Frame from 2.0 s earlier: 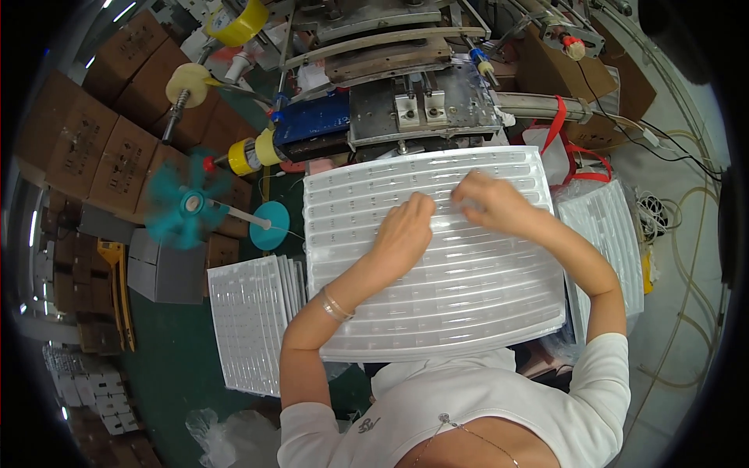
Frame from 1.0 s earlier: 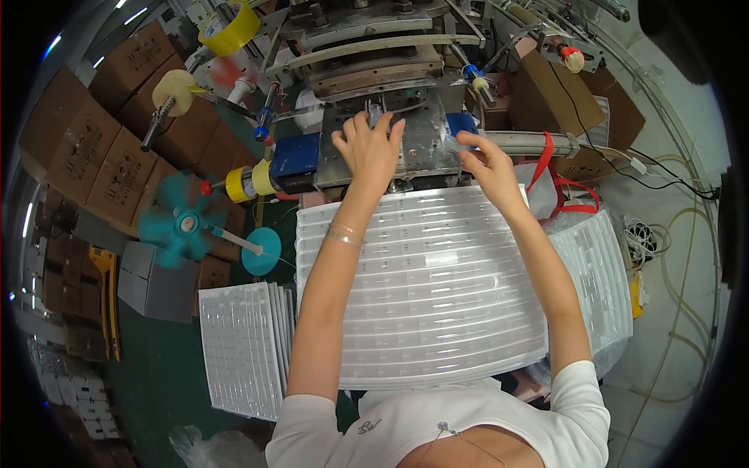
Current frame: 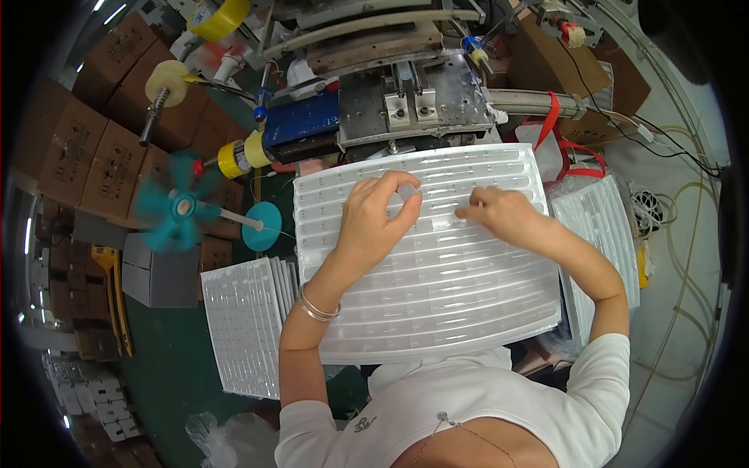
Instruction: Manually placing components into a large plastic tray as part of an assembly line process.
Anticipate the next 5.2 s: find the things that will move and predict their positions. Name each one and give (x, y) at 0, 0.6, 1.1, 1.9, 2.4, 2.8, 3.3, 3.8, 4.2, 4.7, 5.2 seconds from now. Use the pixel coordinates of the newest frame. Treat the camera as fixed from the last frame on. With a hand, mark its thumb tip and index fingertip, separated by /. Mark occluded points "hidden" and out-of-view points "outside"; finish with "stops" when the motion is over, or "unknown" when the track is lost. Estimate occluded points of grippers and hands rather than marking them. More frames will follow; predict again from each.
small translucent plastic tube: (405, 77) (405, 77) (364, 75) (429, 172) (463, 213) hidden hidden hidden hidden hidden hidden
small translucent plastic tube: (461, 215) (496, 149) (472, 118) (409, 75) (409, 75) (409, 75) (377, 74) (416, 141) (485, 216) hidden hidden
small translucent plastic tube: hidden hidden hidden hidden (492, 212) (530, 138) (511, 128) (413, 65) (421, 76) stops
small translucent plastic tube: hidden hidden hidden hidden hidden hidden hidden hidden hidden (505, 212) (493, 129)
left hand: (416, 200)/(413, 186) (383, 201)/(390, 196) (387, 103)/(371, 88) (428, 186)/(425, 163) (443, 228)/(453, 213) (467, 226)/(479, 213) (407, 112)/(393, 85) (413, 149)/(404, 132) (468, 221)/(469, 213) (446, 219)/(449, 216) (408, 173)/(411, 158)
right hand: (479, 217)/(460, 208) (491, 159)/(489, 147) (478, 130)/(475, 112) (440, 99)/(442, 82) (497, 212)/(492, 204) (518, 139)/(519, 130) (501, 135)/(497, 119) (401, 82)/(400, 68) (456, 107)/(454, 89) (515, 220)/(506, 217) (487, 135)/(488, 127)

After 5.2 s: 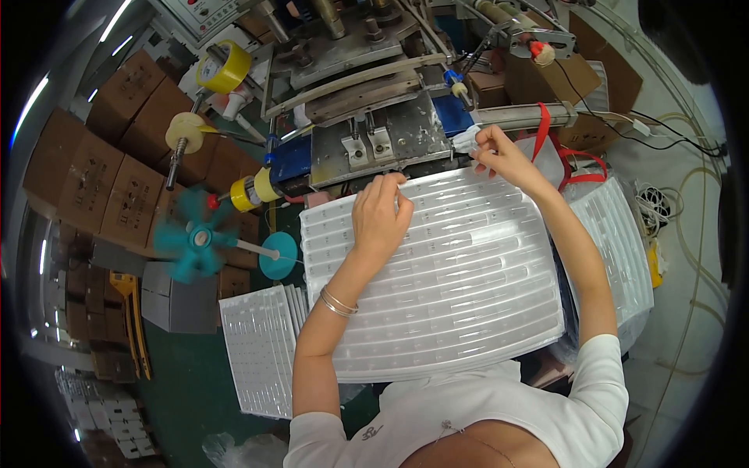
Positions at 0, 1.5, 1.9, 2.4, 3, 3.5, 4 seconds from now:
small translucent plastic tube: (477, 147) (391, 104) (391, 104) (391, 104) (391, 104) (351, 110) (374, 162)
small translucent plastic tube: hidden hidden (519, 218) (528, 172) (501, 142) (432, 134) (385, 97)
left hand: (399, 198)/(400, 184) (478, 238)/(485, 230) (486, 232)/(492, 222) (497, 234)/(508, 222) (414, 203)/(417, 192) (380, 125)/(362, 111) (386, 170)/(375, 151)
right hand: (475, 153)/(476, 145) (526, 228)/(513, 223) (528, 227)/(518, 221) (534, 185)/(530, 169) (506, 143)/(501, 132) (442, 146)/(442, 131) (390, 115)/(389, 101)

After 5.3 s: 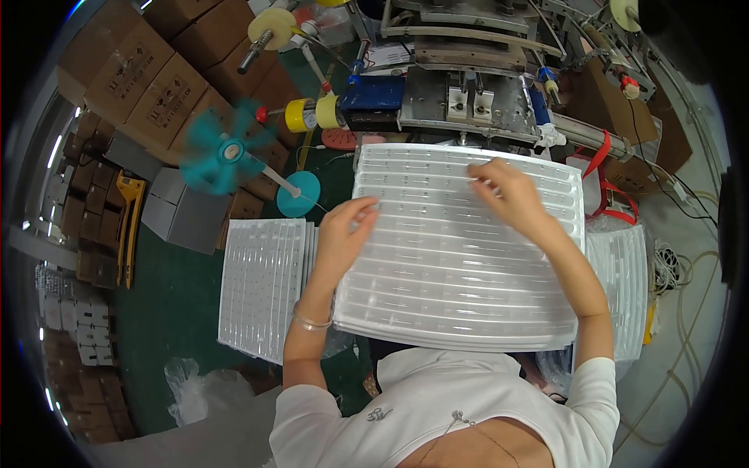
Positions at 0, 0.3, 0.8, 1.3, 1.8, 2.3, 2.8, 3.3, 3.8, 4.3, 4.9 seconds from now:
small translucent plastic tube: (469, 83) (469, 83) (469, 83) (469, 83) (469, 83) (469, 83) (469, 83) (469, 83) (489, 69) (406, 174) hidden
small translucent plastic tube: hidden hidden hidden (297, 261) (320, 273) (462, 360) (525, 347) (537, 288) (568, 113) (484, 74) (425, 86)
left hand: (377, 217)/(376, 202) (334, 256)/(333, 245) (347, 264)/(346, 253) (346, 293)/(346, 286) (387, 308)/(377, 300) (378, 305)/(376, 293) (326, 321)/(326, 325) (363, 240)/(363, 220) (507, 95)/(498, 78) (427, 186)/(421, 171) (329, 340)/(331, 338)
right hand: (477, 185)/(472, 175) (383, 227)/(369, 218) (407, 221)/(408, 219) (376, 233)/(365, 225) (374, 230)/(365, 223) (432, 279)/(432, 267) (467, 281)/(463, 269) (488, 250)/(477, 234) (548, 132)/(553, 115) (495, 87)/(499, 76) (469, 166)/(464, 153)

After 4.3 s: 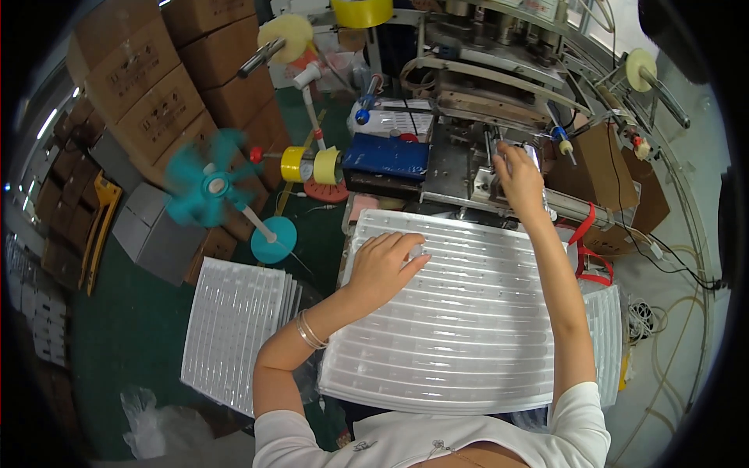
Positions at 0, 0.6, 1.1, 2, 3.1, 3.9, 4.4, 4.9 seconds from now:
small translucent plastic tube: (497, 152) (463, 173) (463, 173) (463, 173) (501, 146) (349, 264) hidden hidden
small translucent plastic tube: hidden hidden (361, 299) (439, 313) (522, 158) (466, 158) stops
small translucent plastic tube: hidden hidden hidden hidden hidden hidden (424, 278) (508, 227)
left hand: (425, 258)/(419, 243) (302, 396)/(303, 395) (343, 416)/(351, 423) (319, 358)/(325, 360) (500, 179)/(494, 161) (374, 277)/(374, 260) (375, 298)/(374, 271) (406, 278)/(413, 257)
right hand: (495, 159)/(500, 148) (467, 240)/(463, 227) (396, 288)/(377, 281) (453, 295)/(454, 278) (518, 174)/(522, 160) (447, 266)/(433, 254) (435, 290)/(422, 275) (507, 241)/(504, 227)

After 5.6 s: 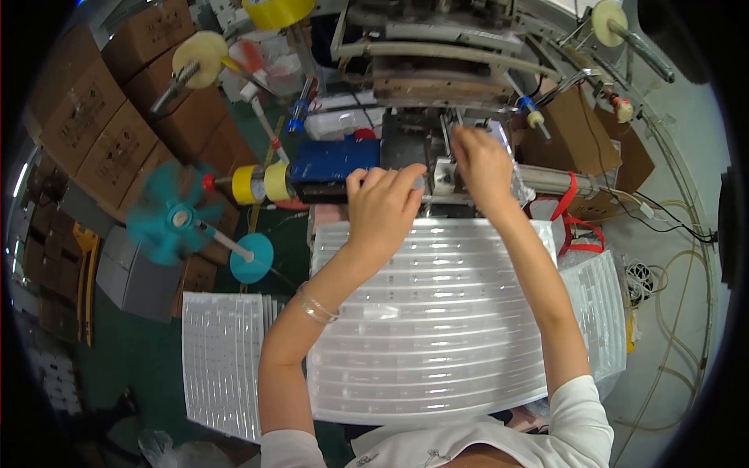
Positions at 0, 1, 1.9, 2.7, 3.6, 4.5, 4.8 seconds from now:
small translucent plastic tube: (418, 183) (312, 318) hidden hidden hidden hidden hidden
small translucent plastic tube: (454, 131) (457, 157) (434, 131) (386, 274) (422, 304) hidden hidden
small translucent plastic tube: hidden (403, 335) (525, 180) (457, 146) (457, 146) (443, 203) (393, 253)
small translucent plastic tube: hidden hidden hidden hidden (512, 250) (463, 123) (458, 151)
left hand: (421, 192)/(421, 171) (332, 281)/(335, 282) (446, 165)/(440, 142) (390, 280)/(380, 258) (409, 317)/(419, 300) (431, 217)/(428, 196) (411, 260)/(401, 243)
right hand: (457, 142)/(460, 131) (430, 310)/(414, 301) (503, 191)/(505, 171) (475, 217)/(474, 191) (502, 254)/(501, 244) (452, 146)/(454, 132) (472, 181)/(472, 159)

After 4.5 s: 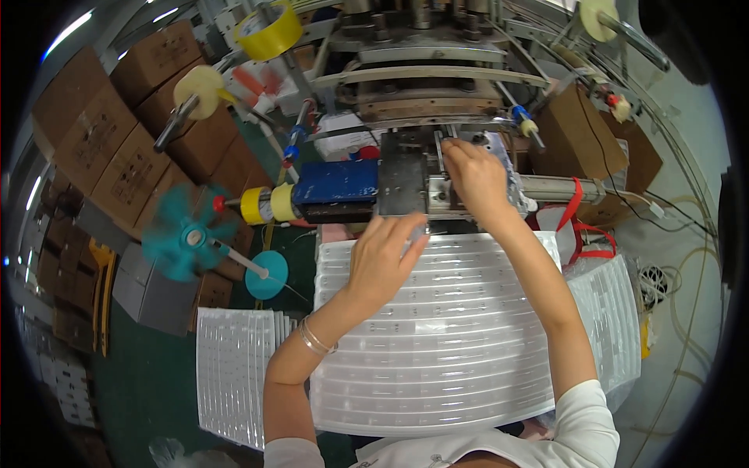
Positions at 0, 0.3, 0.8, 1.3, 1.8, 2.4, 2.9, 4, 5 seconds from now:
small translucent plastic tube: (417, 230) (371, 279) (318, 390) (389, 339) hidden hidden hidden hidden hidden
small translucent plastic tube: (447, 143) (435, 175) (435, 175) (435, 175) (419, 150) (432, 262) (441, 326) hidden hidden
small translucent plastic tube: hidden hidden (450, 312) (462, 233) (467, 186) (449, 150) (443, 155) (412, 150) (459, 316)
small translucent plastic tube: hidden hidden hidden hidden hidden hidden (457, 323) (483, 189) (444, 154)
left hand: (423, 238)/(419, 218) (405, 281)/(395, 264) (369, 341)/(360, 328) (388, 311)/(394, 299) (434, 174)/(418, 156) (419, 276)/(417, 252) (419, 333)/(427, 317) (437, 180)/(424, 154) (446, 332)/(456, 320)
right hand: (446, 164)/(446, 149) (464, 200)/(462, 178) (463, 322)/(450, 318) (465, 254)/(468, 241) (468, 202)/(470, 181) (453, 169)/(456, 150) (475, 332)/(461, 326) (482, 202)/(480, 181) (490, 314)/(478, 302)

